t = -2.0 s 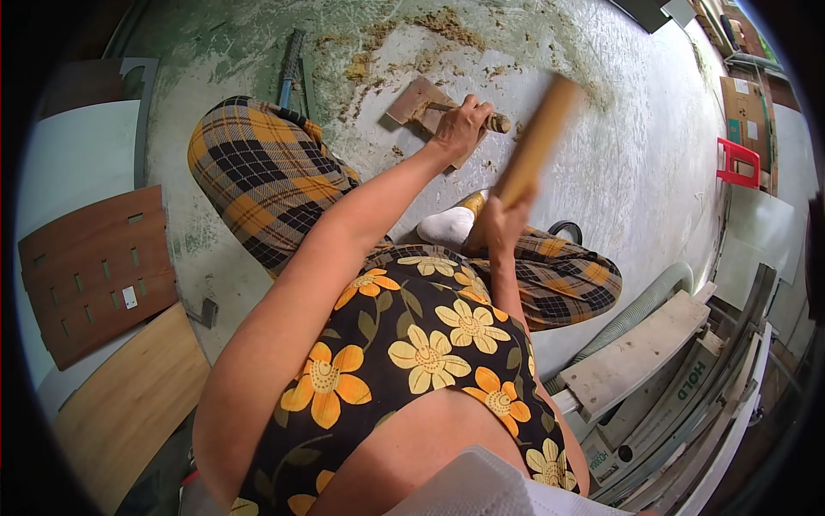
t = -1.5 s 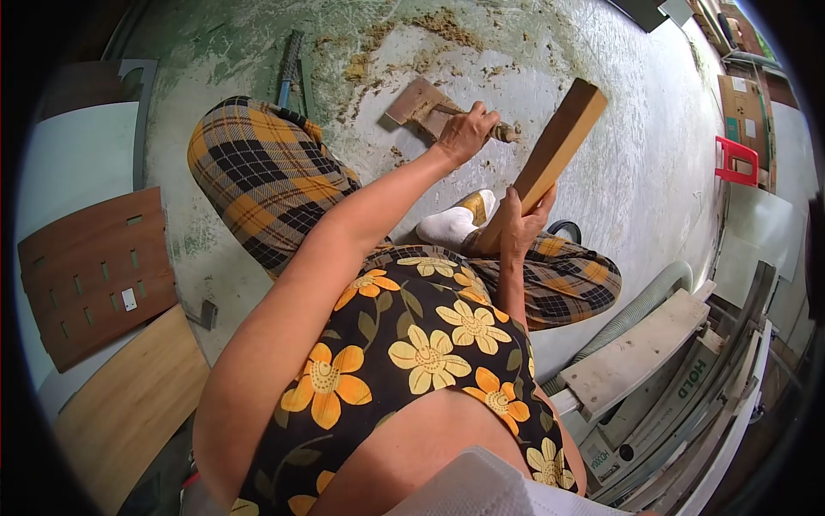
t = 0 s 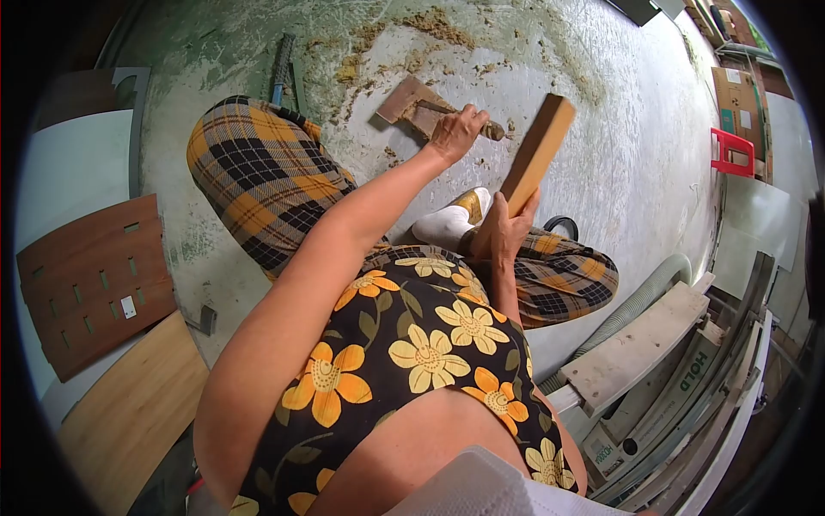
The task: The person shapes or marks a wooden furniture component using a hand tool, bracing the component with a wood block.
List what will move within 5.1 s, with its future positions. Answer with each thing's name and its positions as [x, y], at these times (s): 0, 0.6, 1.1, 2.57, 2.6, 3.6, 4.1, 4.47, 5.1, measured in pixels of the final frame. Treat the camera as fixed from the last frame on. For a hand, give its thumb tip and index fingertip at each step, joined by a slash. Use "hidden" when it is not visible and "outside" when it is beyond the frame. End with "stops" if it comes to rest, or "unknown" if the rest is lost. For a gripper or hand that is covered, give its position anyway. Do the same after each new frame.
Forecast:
long wooden striking block: [527, 172] [534, 163] [527, 154] [427, 54] [426, 52] [423, 32] [414, 47] [456, 41] [481, 66]
wooden-handled chisel: [468, 121] [443, 85] [402, 65] [406, 81] [407, 80] [397, 64] [402, 68] [417, 65] [416, 64]
left hand: [473, 125]/[482, 118] [466, 83]/[457, 67] [425, 59]/[404, 53] [426, 58]/[412, 49] [426, 57]/[413, 49] [412, 53]/[394, 57] [410, 49]/[398, 45] [431, 59]/[413, 45] [433, 58]/[416, 48]
right hand: [498, 195]/[537, 182] [504, 188]/[537, 175] [497, 183]/[527, 168] [433, 88]/[453, 31] [430, 88]/[448, 34] [414, 56]/[432, 4] [416, 78]/[431, 30] [450, 78]/[475, 30] [473, 102]/[501, 59]

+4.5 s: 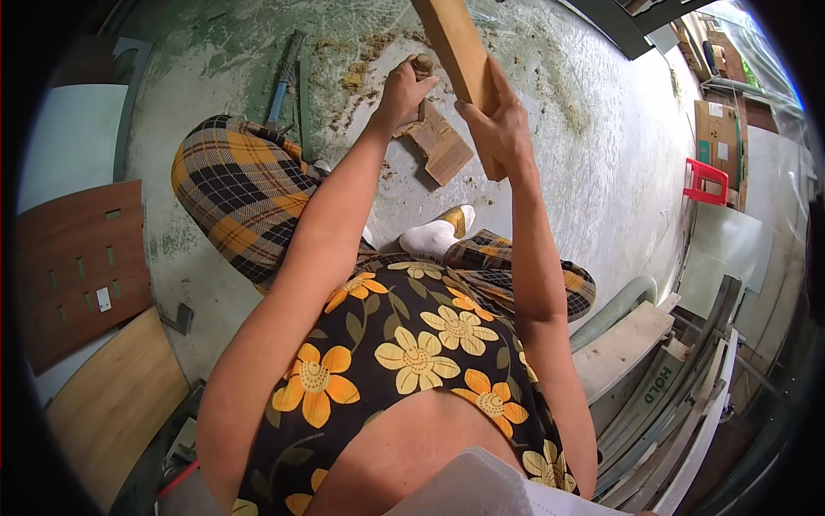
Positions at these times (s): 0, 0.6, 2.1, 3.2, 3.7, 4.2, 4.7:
long wooden striking block: [472, 71] [490, 98] [432, 54] [434, 72] [455, 86] [519, 153] [503, 212]
wooden-handled chisel: [421, 83] [422, 82] [419, 91] [425, 97] [426, 99] [446, 99] [451, 105]
notched wooden furniture component: [433, 137] [433, 137] [433, 137] [433, 137] [446, 152] [450, 155] [455, 158]
left hand: [437, 78]/[420, 62] [439, 79]/[424, 66] [426, 75]/[416, 75] [426, 75]/[416, 71] [430, 86]/[420, 79] [462, 95]/[452, 75] [464, 104]/[455, 81]
right hand: [460, 108]/[490, 62] [479, 133]/[509, 93] [432, 86]/[445, 33] [440, 103]/[453, 53] [456, 112]/[471, 66] [506, 174]/[529, 151] [496, 211]/[500, 223]

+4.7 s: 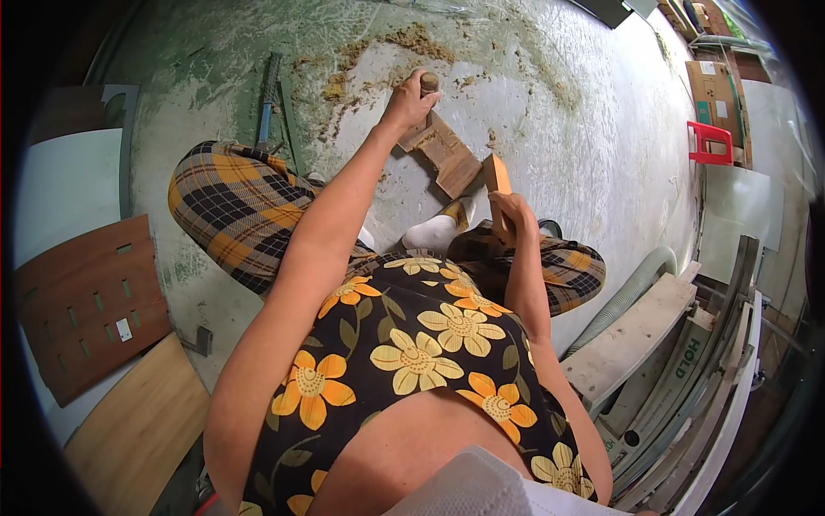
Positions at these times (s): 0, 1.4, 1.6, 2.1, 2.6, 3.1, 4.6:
long wooden striking block: [500, 197] [491, 191] [499, 178] [491, 169] [492, 170] [501, 170] [499, 174]
wooden-handled chisel: [427, 98] [410, 103] [414, 104] [415, 118] [430, 125] [428, 120] [443, 128]
notched wooden furniture component: [440, 150] [427, 136] [424, 136] [419, 134] stops
left hand: [439, 95]/[427, 74] [421, 103]/[408, 79] [423, 106]/[411, 83] [424, 120]/[413, 101] [438, 130]/[432, 109] [435, 127]/[433, 109] [452, 134]/[449, 112]
right hand: [491, 197]/[499, 209] [485, 191]/[492, 195] [492, 180]/[497, 182] [487, 177]/[494, 170] [490, 181]/[499, 172] stops

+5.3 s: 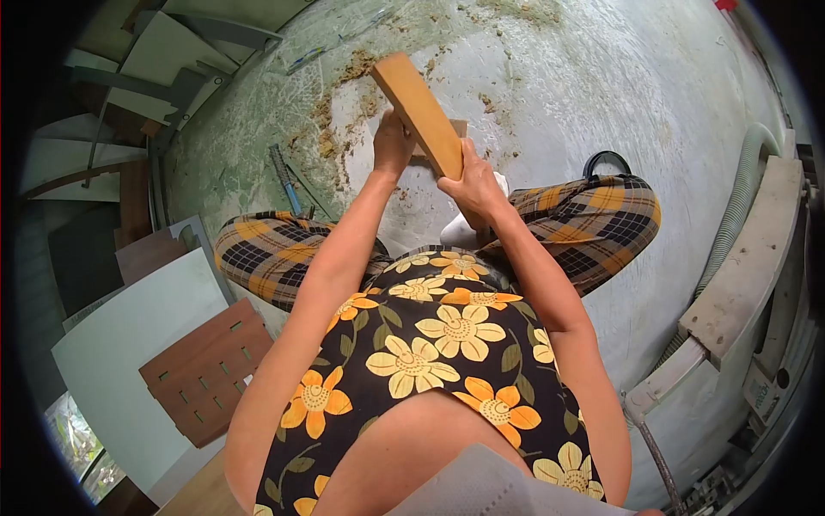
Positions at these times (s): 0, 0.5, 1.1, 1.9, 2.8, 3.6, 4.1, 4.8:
long wooden striking block: [438, 138] [452, 128] [469, 110] [466, 94] [507, 137] [508, 175] [501, 162] [519, 158]
wooden-handled chisel: [406, 130] [408, 118] [372, 119] [416, 140] [417, 143] [415, 143] [418, 139] [414, 135]
left hand: [415, 127]/[406, 117] [418, 122]/[408, 105] [381, 115]/[364, 108] [424, 146]/[422, 125] [430, 147]/[431, 136] [426, 141]/[430, 137] [432, 145]/[433, 126] [430, 141]/[429, 122]
right hand: [446, 179]/[458, 143] [454, 164]/[469, 135] [460, 144]/[477, 120] [453, 135]/[474, 110] [474, 162]/[501, 146] [482, 188]/[497, 182] [473, 186]/[493, 171] [478, 189]/[511, 168]

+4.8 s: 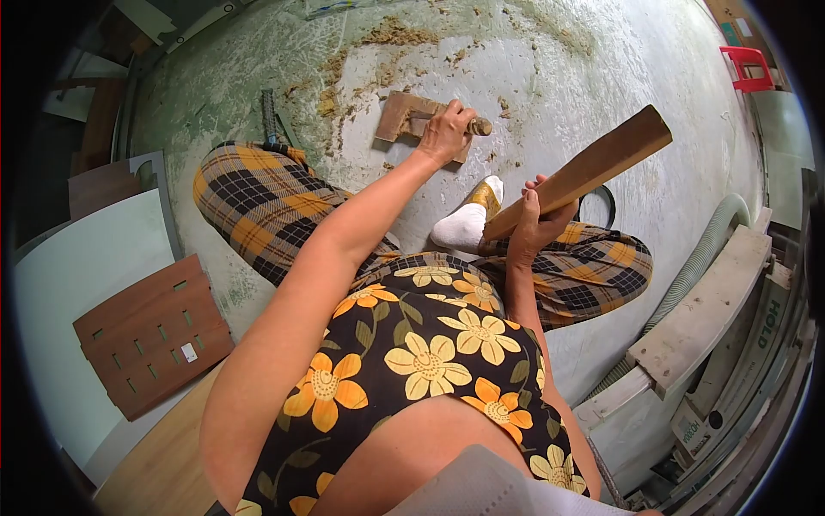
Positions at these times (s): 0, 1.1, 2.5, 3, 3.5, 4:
long wooden striking block: [575, 177] [529, 165] [529, 153] [527, 152] [528, 152] [520, 149]
wooden-handled chisel: [455, 121] [452, 126] [392, 86] [402, 88] [398, 86] [382, 89]
left hand: [468, 133]/[475, 115] [462, 130]/[472, 123] [404, 78]/[385, 66] [415, 82]/[397, 67] [410, 80]/[393, 66] [393, 79]/[374, 76]
right hand: [531, 192]/[563, 182] [503, 185]/[524, 177] [507, 168]/[519, 163] [506, 168]/[517, 163] [507, 167]/[518, 163] [500, 164]/[512, 161]

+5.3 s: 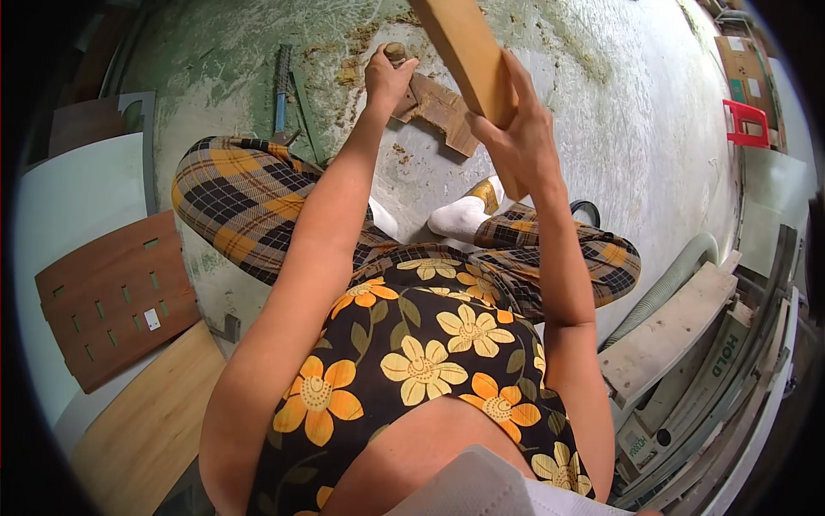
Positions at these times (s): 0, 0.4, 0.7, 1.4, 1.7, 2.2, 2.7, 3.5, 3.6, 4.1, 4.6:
long wooden striking block: [486, 80] [418, 59] [420, 41] [418, 55] [418, 60] [416, 64] [417, 59] [418, 70] [413, 62] [420, 78] [446, 51]
left hand: [418, 61]/[396, 52] [409, 64]/[395, 57] [404, 61]/[383, 55] [404, 61]/[388, 55] [407, 64]/[392, 57] [401, 67]/[391, 58] [397, 63]/[382, 58] [397, 68]/[386, 63] [398, 68]/[388, 63] [393, 64]/[381, 61] [405, 61]/[384, 57]
right hand: [474, 117]/[505, 59] [430, 92]/[424, 35] [427, 76]/[433, 14] unknown

